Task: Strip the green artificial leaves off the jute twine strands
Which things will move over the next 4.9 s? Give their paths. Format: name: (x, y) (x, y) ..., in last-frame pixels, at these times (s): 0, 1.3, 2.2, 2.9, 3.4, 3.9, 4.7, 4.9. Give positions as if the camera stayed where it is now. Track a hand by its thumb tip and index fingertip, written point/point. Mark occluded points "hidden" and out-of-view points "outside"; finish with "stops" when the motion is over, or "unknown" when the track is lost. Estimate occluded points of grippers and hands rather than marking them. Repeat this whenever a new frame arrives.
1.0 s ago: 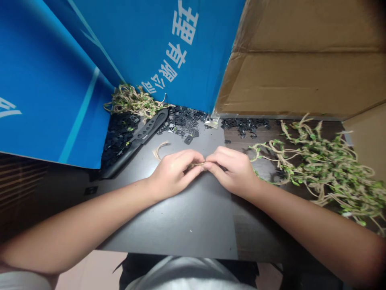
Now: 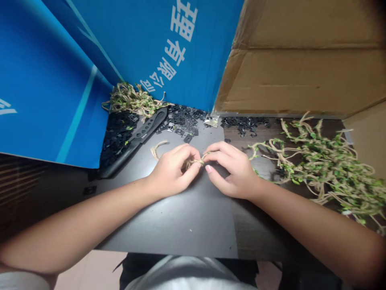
right hand: (208, 168)/(203, 164) (208, 168)/(204, 166) (206, 170)/(206, 171) (206, 166)/(206, 162) (207, 167)/(205, 166) stops

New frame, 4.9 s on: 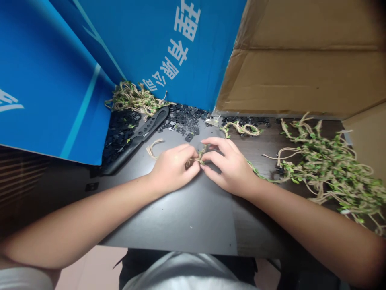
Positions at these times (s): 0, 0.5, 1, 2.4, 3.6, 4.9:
jute twine strand with green leaves: (201, 155) (202, 161) (203, 172) (213, 153) (214, 156) (213, 162)
left hand: (195, 162)/(195, 162) (196, 163)/(196, 164) (194, 178)/(191, 183) (203, 164)/(201, 164) stops
right hand: (206, 164)/(204, 163) (206, 166)/(210, 170) (204, 178)/(210, 182) (211, 166)/(211, 171) (216, 171)/(213, 166) (216, 169)/(212, 169)

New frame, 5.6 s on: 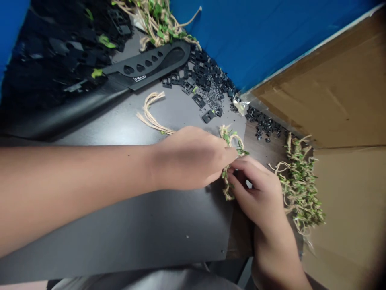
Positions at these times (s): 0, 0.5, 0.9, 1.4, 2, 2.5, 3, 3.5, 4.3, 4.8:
right hand: (227, 173)/(225, 171) (227, 180)/(231, 188) (232, 172)/(228, 172) (228, 174)/(227, 170) (239, 177)/(228, 171) (228, 174)/(225, 168) (235, 175)/(225, 165) (229, 173)/(227, 161) (229, 172)/(227, 163) (239, 182)/(223, 163)

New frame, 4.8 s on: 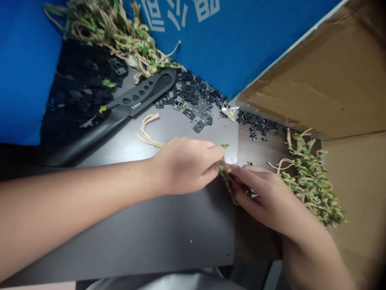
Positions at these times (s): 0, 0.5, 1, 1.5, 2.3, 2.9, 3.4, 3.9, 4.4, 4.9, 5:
jute twine strand with green leaves: (226, 171) (236, 174) (257, 168) (273, 161) (266, 163) (222, 167) (218, 166) (217, 164) (217, 163) (214, 165) (214, 165)
left hand: (211, 163)/(206, 166) (213, 162)/(206, 168) (209, 158)/(206, 164) (213, 159)/(221, 154) (223, 170)/(216, 164) (223, 180)/(209, 168) (211, 169)/(217, 167) (213, 164)/(217, 165) (214, 166)/(219, 160) (209, 166)/(219, 159) (208, 167)/(219, 159)
right hand: (237, 185)/(219, 168) (257, 177)/(242, 175) (290, 161)/(283, 162) (384, 144)/(361, 157) (335, 149)/(325, 151) (225, 168)/(218, 140) (223, 170)/(218, 170) (221, 167)/(217, 166) (220, 166)/(215, 167) (218, 169)/(211, 169) (218, 169)/(211, 169)

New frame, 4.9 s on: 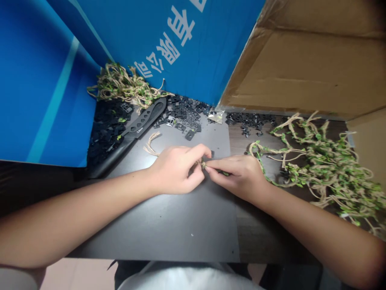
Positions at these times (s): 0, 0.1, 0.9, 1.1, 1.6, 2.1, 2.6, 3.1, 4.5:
jute twine strand with green leaves: (205, 165) (205, 165) (212, 169) (211, 170) (213, 169) (215, 166) (213, 157) (211, 165) (210, 165)
left hand: (199, 166)/(207, 159) (198, 167)/(207, 160) (205, 176)/(220, 165) (207, 173)/(210, 172) (211, 174)/(209, 176) (213, 175)/(216, 179) (208, 161)/(218, 157) (204, 172)/(201, 178) (207, 165)/(206, 166)
right hand: (210, 168)/(205, 169) (210, 168)/(205, 169) (211, 169)/(212, 174) (215, 173)/(217, 179) (219, 175)/(221, 180) (218, 167)/(211, 166) (212, 168)/(216, 174) (211, 172)/(212, 172) (213, 163)/(210, 162)

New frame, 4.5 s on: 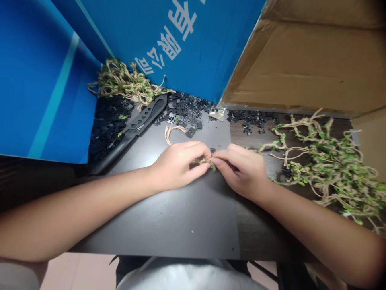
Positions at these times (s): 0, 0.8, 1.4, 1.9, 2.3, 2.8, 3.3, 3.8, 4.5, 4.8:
jute twine strand with green leaves: (211, 162) (212, 158) (218, 154) (218, 147) (219, 149) (213, 159) (212, 155) (212, 157) (216, 148) (214, 151)
left hand: (208, 162)/(207, 163) (207, 158)/(206, 158) (212, 163)/(212, 161) (212, 159)/(213, 160) (214, 164)/(214, 160) (204, 163)/(208, 162) (204, 160)/(207, 159) (205, 162)/(207, 162) (198, 157)/(202, 157) (197, 161)/(200, 158)
right hand: (214, 161)/(211, 160) (217, 165)/(212, 162) (219, 160)/(218, 159) (221, 159)/(220, 159) (218, 162)/(220, 159) (216, 170)/(218, 168) (216, 165)/(215, 162) (214, 166)/(214, 161) (218, 172)/(215, 171) (213, 169)/(211, 164)

